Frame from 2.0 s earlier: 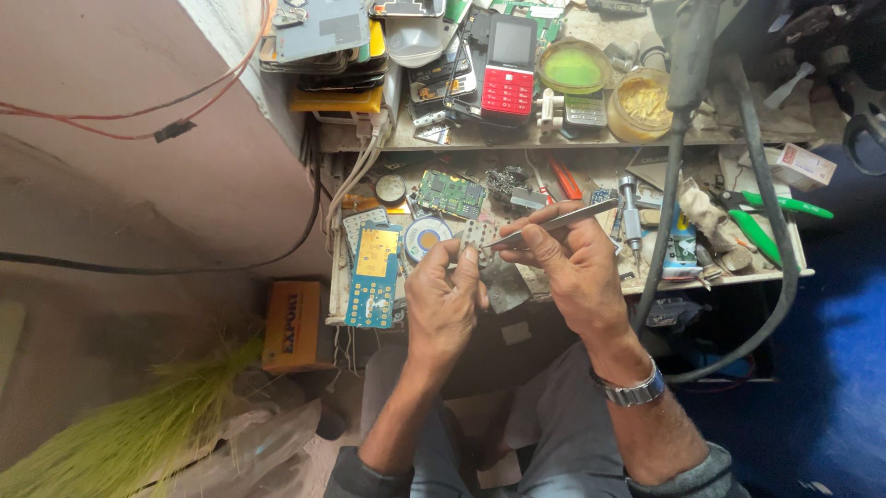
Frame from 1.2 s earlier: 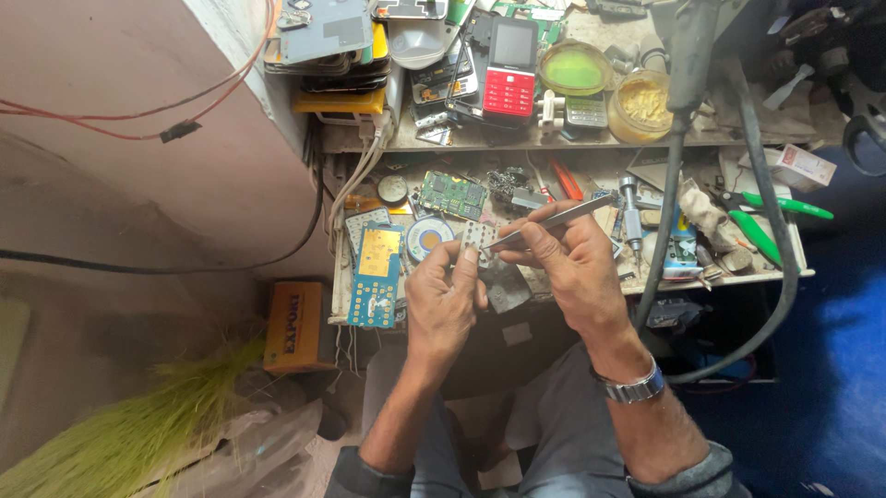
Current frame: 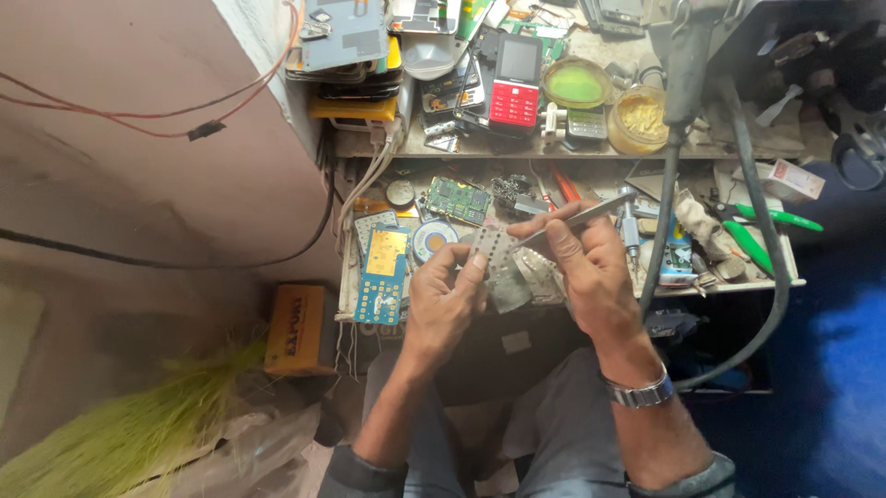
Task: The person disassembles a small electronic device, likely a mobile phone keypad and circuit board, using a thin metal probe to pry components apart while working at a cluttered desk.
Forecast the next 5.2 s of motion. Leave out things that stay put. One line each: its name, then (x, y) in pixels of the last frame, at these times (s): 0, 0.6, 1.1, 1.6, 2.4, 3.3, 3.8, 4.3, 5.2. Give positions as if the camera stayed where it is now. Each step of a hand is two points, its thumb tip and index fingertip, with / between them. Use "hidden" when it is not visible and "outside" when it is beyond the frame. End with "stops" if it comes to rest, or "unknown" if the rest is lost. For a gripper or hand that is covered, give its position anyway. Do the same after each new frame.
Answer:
metal tweezers: (574, 220) (556, 225) (565, 214) (569, 246) (555, 245) (559, 241) (565, 242) (562, 272) (570, 236)
left hand: (483, 259)/(487, 259) (493, 260)/(486, 229) (486, 246)/(492, 250) (482, 250)/(487, 250) (479, 248)/(486, 248) (480, 249)/(486, 242) (485, 250)/(490, 250) stops
right hand: (555, 224)/(548, 217) (526, 244)/(519, 251) (541, 230)/(536, 234) (570, 237)/(541, 240) (535, 246)/(531, 234) (536, 239)/(528, 232) (543, 239)/(538, 233) (531, 262)/(537, 252) (550, 230)/(545, 226)

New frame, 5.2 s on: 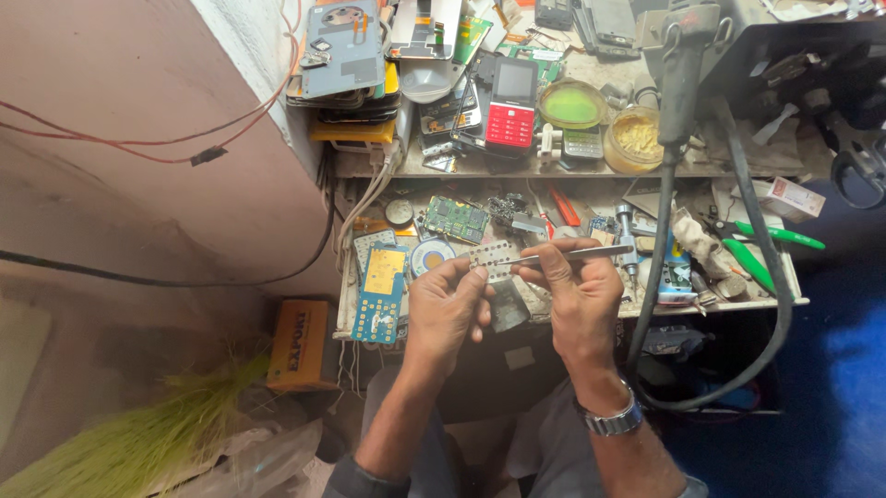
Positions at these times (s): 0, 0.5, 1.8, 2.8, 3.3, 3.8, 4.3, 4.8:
metal tweezers: (568, 255) (568, 241) (554, 242) (553, 242) (556, 243) (554, 243) (573, 236) (545, 250)
left hand: (481, 270)/(490, 271) (481, 269)/(486, 281) (481, 268)/(480, 286) (484, 268)/(489, 275) stops
right hand: (548, 249)/(543, 245) (544, 237)/(540, 238) (545, 232)/(538, 230) (538, 234)/(536, 230) (533, 238)/(535, 233) (531, 239)/(533, 234) (556, 229)/(552, 224) (516, 262)/(511, 267)

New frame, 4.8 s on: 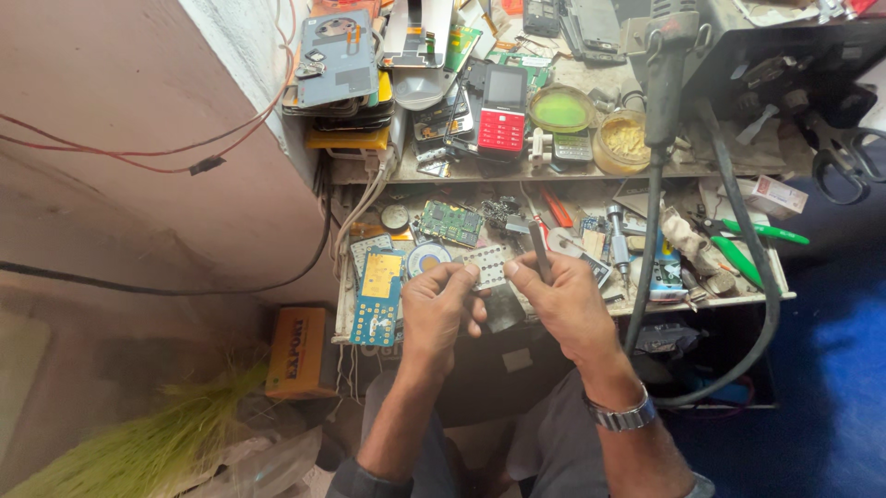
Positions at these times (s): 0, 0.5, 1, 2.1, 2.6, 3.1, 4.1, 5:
metal tweezers: (540, 253) (539, 253) (541, 251) (527, 259) (547, 248) (577, 276) (541, 296) (543, 294)
left hand: (472, 267)/(482, 276) (470, 270)/(478, 274) (468, 270)/(476, 271) (471, 319)/(469, 288) (480, 331)/(478, 290) stops
right hand: (512, 265)/(507, 271) (509, 267)/(505, 275) (511, 265)/(509, 274) (503, 272)/(510, 268) (521, 261)/(526, 256) (581, 264)/(549, 273) (508, 287)/(517, 281) (512, 284)/(519, 279)

